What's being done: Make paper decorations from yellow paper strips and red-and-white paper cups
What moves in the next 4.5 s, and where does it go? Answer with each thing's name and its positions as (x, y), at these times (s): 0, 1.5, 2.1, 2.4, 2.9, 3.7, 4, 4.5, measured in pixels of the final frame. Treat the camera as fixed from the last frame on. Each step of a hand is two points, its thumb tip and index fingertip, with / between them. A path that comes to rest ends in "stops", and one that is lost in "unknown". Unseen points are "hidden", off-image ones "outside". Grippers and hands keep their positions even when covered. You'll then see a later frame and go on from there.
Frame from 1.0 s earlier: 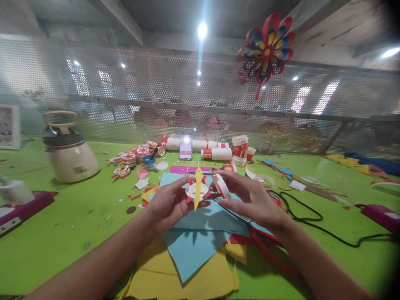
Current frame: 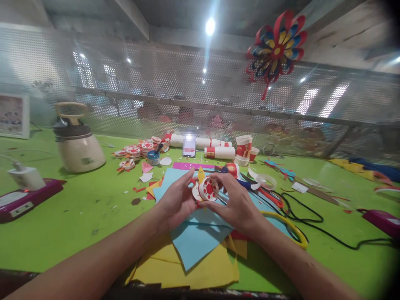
round paper cup base with red spots: (209, 188) (217, 185) (216, 186) (211, 187) (205, 190) stops
left hand: (198, 173)/(210, 178) (197, 171)/(209, 178) (197, 171)/(208, 178) (198, 173)/(210, 178) (192, 167)/(209, 178) (197, 171)/(204, 180) (201, 177)/(204, 184) (209, 185)/(208, 183)
right hand: (203, 203)/(209, 181) (210, 194)/(213, 171) (208, 196)/(213, 174) (202, 198)/(211, 173) (199, 198)/(208, 182) (197, 198)/(209, 186) (199, 200)/(209, 185) (201, 199)/(208, 182)

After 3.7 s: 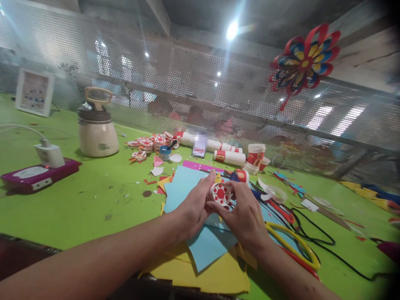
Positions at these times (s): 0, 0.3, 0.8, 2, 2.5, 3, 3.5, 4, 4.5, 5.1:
paper turtle body with yellow strip and red legs: (215, 192) (217, 192) (216, 188) (223, 192) (230, 191) (227, 190) (228, 190) (236, 197) (235, 199) (234, 202)
round paper cup base with red spots: (221, 193) (222, 194) (223, 195) (223, 189) (226, 192) (223, 191) (224, 191) (230, 198) (230, 199) (228, 202)
left hand: (217, 172)/(222, 183) (220, 179)/(222, 186) (228, 188)/(225, 186) (225, 183)/(226, 180) (225, 186)/(226, 183) (231, 190)/(227, 184) (230, 190)/(227, 184) (235, 196)/(236, 186) (235, 198)/(237, 186) (235, 205)/(234, 195)
right hand: (212, 199)/(224, 189) (212, 201)/(224, 188) (214, 201)/(223, 184) (231, 191)/(231, 194) (230, 194)/(235, 194) (227, 197)/(231, 194) (231, 198)/(232, 194) (243, 195)/(243, 200) (242, 197)/(246, 204) (239, 198)/(243, 205)

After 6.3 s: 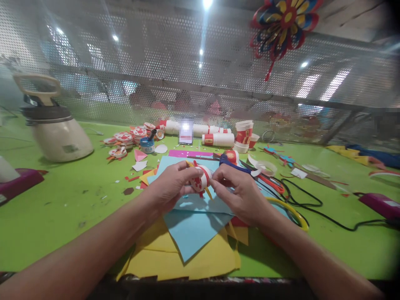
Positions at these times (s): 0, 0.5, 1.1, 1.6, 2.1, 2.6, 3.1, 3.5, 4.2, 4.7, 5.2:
paper turtle body with yellow strip and red legs: (204, 178) (205, 180) (197, 181) (200, 178) (203, 172) (206, 166) (210, 180) (209, 185) (206, 186) (205, 183) (209, 178)
round paper cup base with red spots: (199, 179) (201, 181) (195, 178) (198, 176) (202, 174) (206, 171) (210, 182) (209, 184) (206, 184) (205, 182) (209, 183)
left hand: (206, 172)/(203, 172) (208, 173)/(206, 173) (209, 170)/(196, 173) (210, 168)/(200, 164) (209, 165)/(202, 168) (212, 168)/(211, 161) (217, 174)/(216, 174) (219, 176)/(216, 178) (216, 176)/(211, 179) (215, 175)/(213, 177) (216, 176)/(218, 173)
right hand: (214, 181)/(215, 190) (214, 183)/(217, 192) (214, 171)/(211, 173) (207, 181)/(207, 164) (210, 180)/(206, 166) (216, 179)/(214, 170) (223, 169)/(219, 168) (220, 171)/(220, 175) (216, 172)/(217, 177) (214, 176)/(214, 161) (219, 183)/(219, 165)

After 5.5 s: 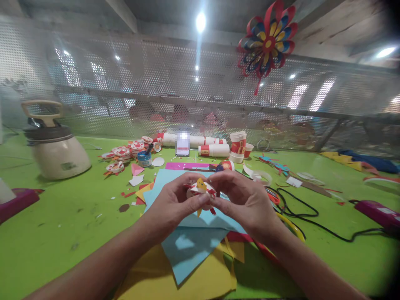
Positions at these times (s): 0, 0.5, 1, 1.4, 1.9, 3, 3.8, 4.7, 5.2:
paper turtle body with yellow strip and red legs: (201, 191) (202, 190) (201, 191) (202, 187) (206, 190) (203, 187) (217, 200) (209, 181) (209, 185)
round paper cup base with red spots: (201, 196) (202, 195) (201, 196) (202, 193) (207, 184) (199, 187) (212, 202) (204, 182) (204, 186)
left hand: (208, 195)/(211, 185) (209, 194)/(212, 186) (208, 192)/(211, 186) (204, 189)/(209, 177) (207, 200)/(213, 182) (209, 193)/(207, 178) (203, 195)/(216, 176) (203, 191)/(209, 168) (202, 192)/(208, 169)
right hand: (212, 200)/(209, 186) (213, 201)/(210, 184) (210, 199)/(207, 185) (216, 189)/(215, 186) (228, 200)/(219, 195) (212, 194)/(206, 179) (222, 194)/(214, 192) (208, 197)/(210, 172) (207, 201)/(209, 174)

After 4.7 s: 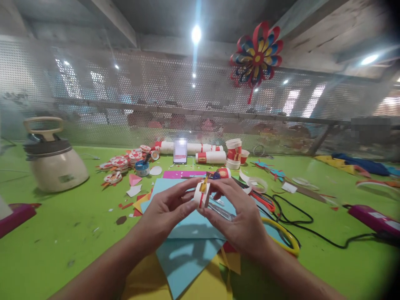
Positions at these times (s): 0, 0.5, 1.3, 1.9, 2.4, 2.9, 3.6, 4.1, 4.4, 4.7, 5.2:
paper turtle body with yellow strip and red legs: (204, 193) (203, 197) (201, 214) (204, 217) (195, 199) (195, 200) (199, 199) (197, 195) (194, 196) (197, 198) (200, 199)
round paper cup base with red spots: (199, 194) (199, 198) (203, 211) (204, 214) (194, 193) (195, 194) (199, 195) (197, 192) (194, 190) (197, 201) (199, 205)
left hand: (198, 204)/(203, 181) (197, 204)/(203, 181) (197, 199)/(210, 192) (199, 201)/(210, 200) (186, 187)/(199, 183) (189, 192)/(202, 193) (194, 199)/(199, 197) (188, 195)/(194, 194) (186, 192)/(190, 191) (182, 184)/(187, 193) (196, 204)/(197, 199)
right hand: (203, 209)/(204, 185) (202, 212)/(204, 186) (215, 189)/(211, 189) (214, 187)/(210, 193) (207, 190)/(205, 199) (202, 196)/(193, 200) (206, 190)/(205, 203) (206, 187)/(206, 201) (206, 205)/(200, 191) (204, 206)/(203, 200) (206, 208)/(207, 203)

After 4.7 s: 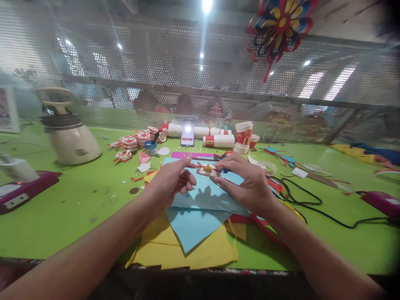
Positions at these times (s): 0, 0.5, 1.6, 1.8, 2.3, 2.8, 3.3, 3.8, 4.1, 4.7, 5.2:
paper turtle body with yellow strip and red legs: (208, 170) (210, 171) (203, 174) (201, 170) (202, 169) (204, 171) (204, 170) (209, 177) (209, 178) (203, 180) (201, 184)
round paper cup base with red spots: (207, 173) (210, 177) (203, 171) (201, 168) (202, 167) (204, 169) (204, 168) (209, 175) (209, 175) (203, 178) (201, 182)
left hand: (192, 158)/(196, 167) (206, 176)/(207, 172) (199, 166)/(205, 172) (198, 164)/(201, 168) (200, 163)/(201, 169) (200, 164)/(205, 167) (200, 163)/(206, 167) (210, 172)/(209, 175) (208, 171)/(210, 176) (199, 159)/(205, 172) (198, 170)/(199, 176)
right hand: (214, 177)/(213, 173) (217, 179)/(217, 175) (214, 180)/(205, 180) (221, 181)/(209, 163) (210, 175)/(213, 185) (211, 180)/(212, 182) (214, 183)/(210, 182) (220, 161)/(217, 181) (220, 166)/(212, 174) (209, 176)/(213, 183) (207, 178)/(209, 185)

